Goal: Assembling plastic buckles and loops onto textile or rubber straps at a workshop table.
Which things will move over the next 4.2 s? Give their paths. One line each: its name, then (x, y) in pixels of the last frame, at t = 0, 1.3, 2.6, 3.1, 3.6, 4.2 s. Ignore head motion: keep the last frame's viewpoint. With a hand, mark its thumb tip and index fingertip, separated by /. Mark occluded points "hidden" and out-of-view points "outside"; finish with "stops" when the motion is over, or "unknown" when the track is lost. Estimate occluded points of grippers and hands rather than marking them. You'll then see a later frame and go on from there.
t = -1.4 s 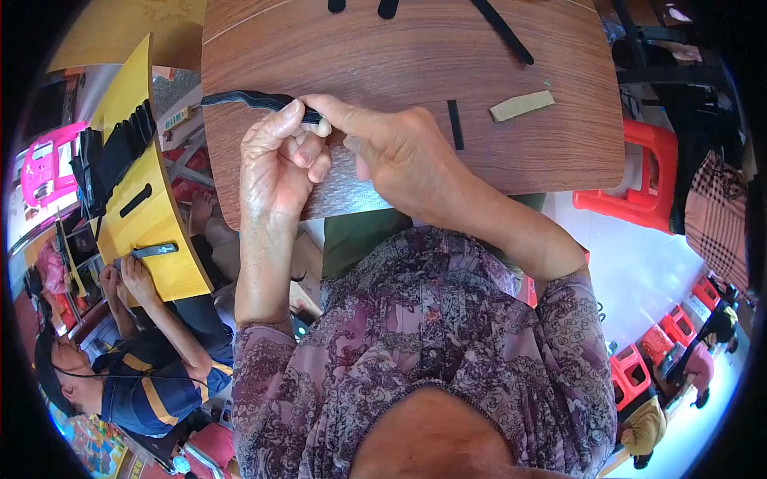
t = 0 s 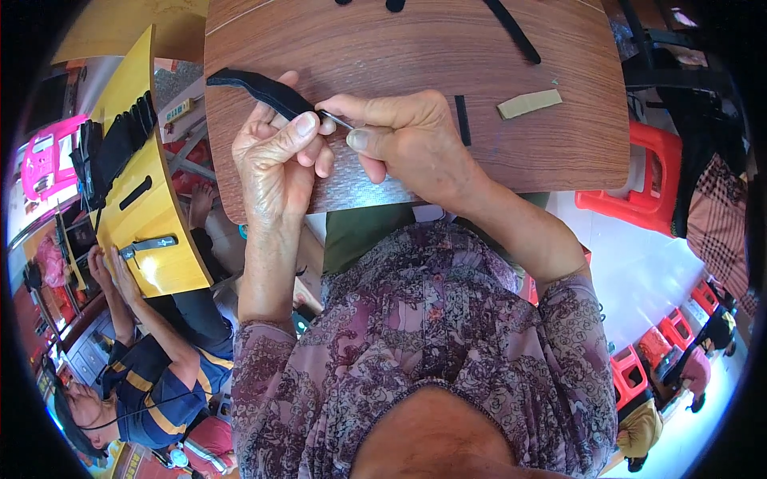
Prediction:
black hook-and-loop strap: (270, 91) (274, 89) (279, 72) (292, 68) (291, 61) (304, 57)
left hand: (307, 118)/(297, 79) (304, 98)/(315, 106) (343, 106)/(309, 68) (336, 109)/(316, 79) (325, 114)/(312, 72) (326, 120)/(324, 73)
right hand: (359, 135)/(320, 113) (381, 134)/(334, 88) (370, 119)/(359, 113) (368, 128)/(355, 122) (360, 103)/(351, 84) (347, 140)/(369, 124)

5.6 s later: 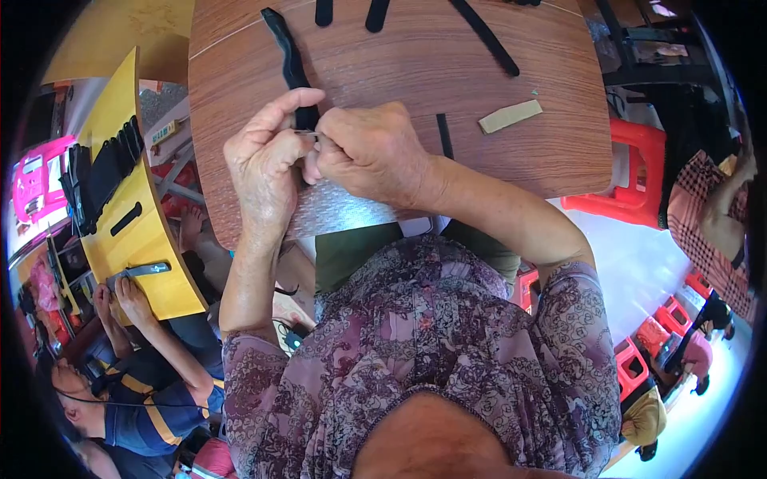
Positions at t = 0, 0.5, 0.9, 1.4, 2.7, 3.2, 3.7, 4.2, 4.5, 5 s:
black hook-and-loop strap: (295, 72) (261, 74) (259, 73) (253, 86) (253, 84) (252, 84) (254, 94) (243, 103) (248, 101) (245, 108)
small screwdriver with blue and clear handle: (312, 134) (330, 137) (316, 122) hidden hidden (323, 129) (328, 139) (323, 140) (327, 120) (329, 123)
left hand: (303, 133)/(312, 97) (281, 120)/(284, 85) (287, 118)/(286, 83) (294, 120)/(294, 86) (299, 108)/(296, 87) (300, 112)/(292, 87) (312, 122)/(298, 94) (309, 139)/(292, 104) (307, 135)/(289, 95) (324, 141)/(301, 98)
right hand: (322, 150)/(340, 147) (350, 153)/(310, 95) (346, 144)/(314, 90) (336, 143)/(310, 91) (332, 126)/(308, 94) (333, 134)/(305, 98) (334, 133)/(301, 110) (332, 138)/(309, 121) (334, 130)/(316, 123) (320, 143)/(334, 129)

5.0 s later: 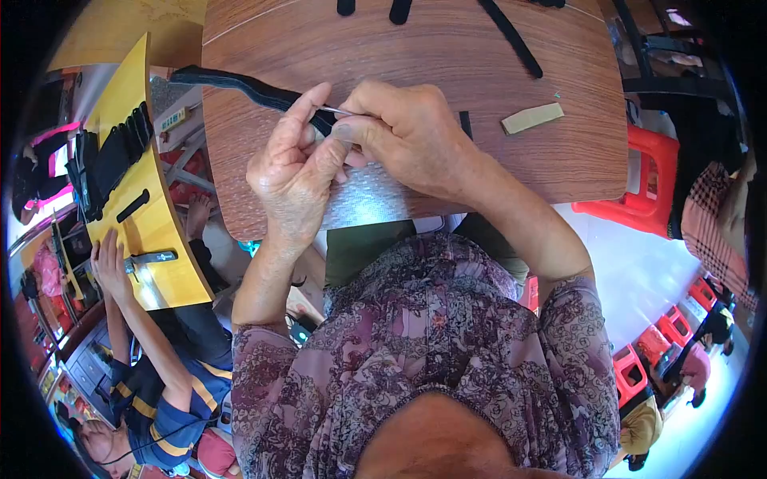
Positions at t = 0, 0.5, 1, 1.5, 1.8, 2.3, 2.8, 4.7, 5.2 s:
black hook-and-loop strap: (264, 95) (326, 81) (271, 78) (347, 127) (314, 126) (281, 112) (305, 183) outside outside
glossy gray strap with white logo: hidden hidden hidden (337, 196) (333, 201) (328, 208) (398, 101) (530, 30) (334, 89)
small screwdriver with blue and clear handle: (354, 114) (348, 135) (316, 158) (362, 163) (343, 191) (330, 204) hidden hidden (558, 32)
left hand: (347, 133)/(323, 86) (317, 176)/(326, 109) (317, 185)/(250, 108) (315, 226)/(298, 139) (331, 222)/(346, 186) (324, 207)/(332, 188) (259, 298)/(276, 286) (514, 60)/(504, 23) (310, 136)/(314, 135)
right hand: (343, 134)/(357, 121) (325, 167)/(333, 155) (319, 192)/(333, 185) (359, 211)/(377, 210) (331, 241)/(357, 221) (338, 227)/(363, 201) (483, 58)/(485, 80) (706, 73)/(688, 120) (557, 45)/(553, 37)

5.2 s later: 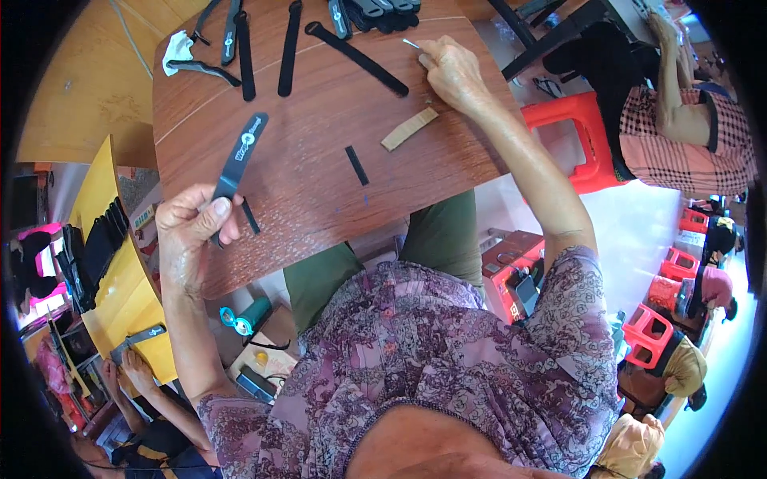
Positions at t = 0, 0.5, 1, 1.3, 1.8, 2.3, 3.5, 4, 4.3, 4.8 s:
glossy gray strap with white logo: (237, 162) (248, 167) (243, 164) (243, 165) (245, 170) (242, 175) (273, 205) (337, 268) (362, 253) (339, 253)
small screwdriver with blue and clear handle: (418, 48) (392, 49) (408, 60) stops
flat tan strip: (410, 128) (410, 128) (408, 130) (396, 73) (381, 43) (344, 82) stops
left hand: (228, 198)/(234, 198) (239, 205)/(246, 205) (237, 203)/(245, 203) (238, 200)/(246, 200) (237, 195)/(243, 198) (231, 190)/(234, 190) (249, 213)/(249, 214) (243, 238)/(234, 231) (239, 214)/(235, 205) (321, 273)/(311, 259)
right hand: (422, 59)/(418, 54) (405, 51)/(397, 41) (430, 136)/(430, 121) (419, 84)/(430, 78) (392, 47)/(391, 36) (259, 163)/(271, 152) (293, 194)/(302, 193) (359, 256)/(363, 255) (384, 245)/(385, 243) (359, 247)/(359, 241)

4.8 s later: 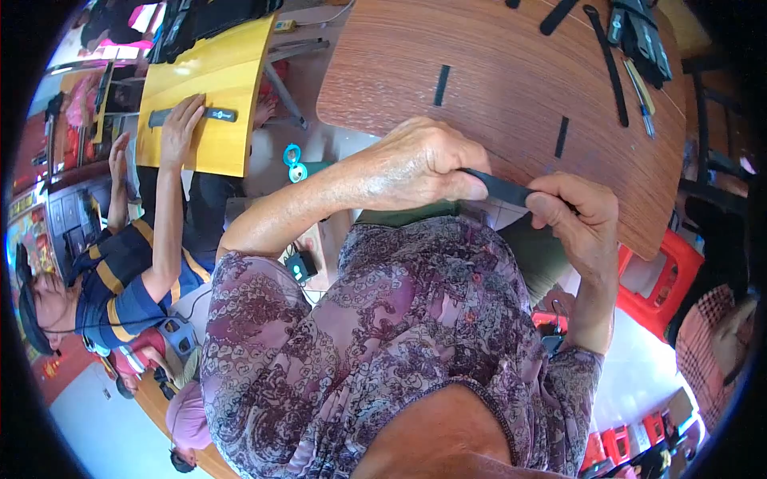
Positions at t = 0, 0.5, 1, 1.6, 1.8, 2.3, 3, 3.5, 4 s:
glossy gray strap with white logo: (509, 192) (493, 181) (527, 184) (527, 185) (524, 187) (527, 174) (522, 173) (520, 172) (487, 152)
left hand: (480, 194)/(477, 173) (472, 174)/(460, 174) (392, 76)/(396, 72) (416, 66)/(417, 57) (422, 84)/(424, 73) (426, 87)/(426, 76) (419, 118)/(420, 111) (441, 115)/(456, 100) (471, 136)/(468, 137)
right hand: (532, 203)/(531, 198) (511, 191)/(510, 193) (531, 189)/(531, 189) (534, 192)/(533, 187) (530, 194)/(528, 191) (532, 183)/(530, 180) (529, 181)/(527, 176) (528, 178)/(525, 175) (505, 161)/(501, 160)

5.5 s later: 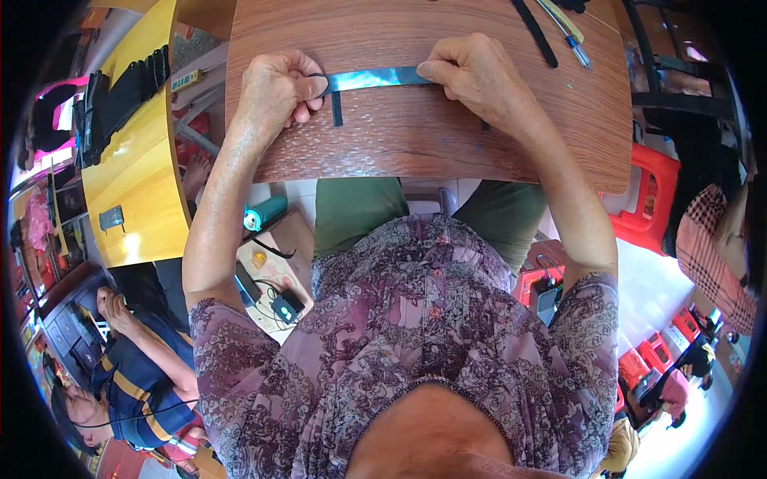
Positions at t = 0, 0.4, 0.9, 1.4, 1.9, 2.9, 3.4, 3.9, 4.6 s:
glossy gray strap with white logo: (376, 78) (378, 84) (400, 155) (522, 123) (530, 112) (524, 112) stops
left hand: (321, 79)/(321, 79) (321, 86)/(319, 89) (357, 148)/(355, 139) (333, 129)/(333, 117) (335, 149)/(333, 141) (330, 151)/(329, 139) (316, 132)/(321, 125) (317, 134)/(325, 125) (322, 135)/(326, 128)
right hand: (426, 66)/(440, 70) (429, 70)/(439, 74) (413, 178)/(431, 170) (520, 133)/(520, 142) (526, 124)/(525, 131) (520, 120)/(517, 128) (518, 118)/(517, 131) unknown

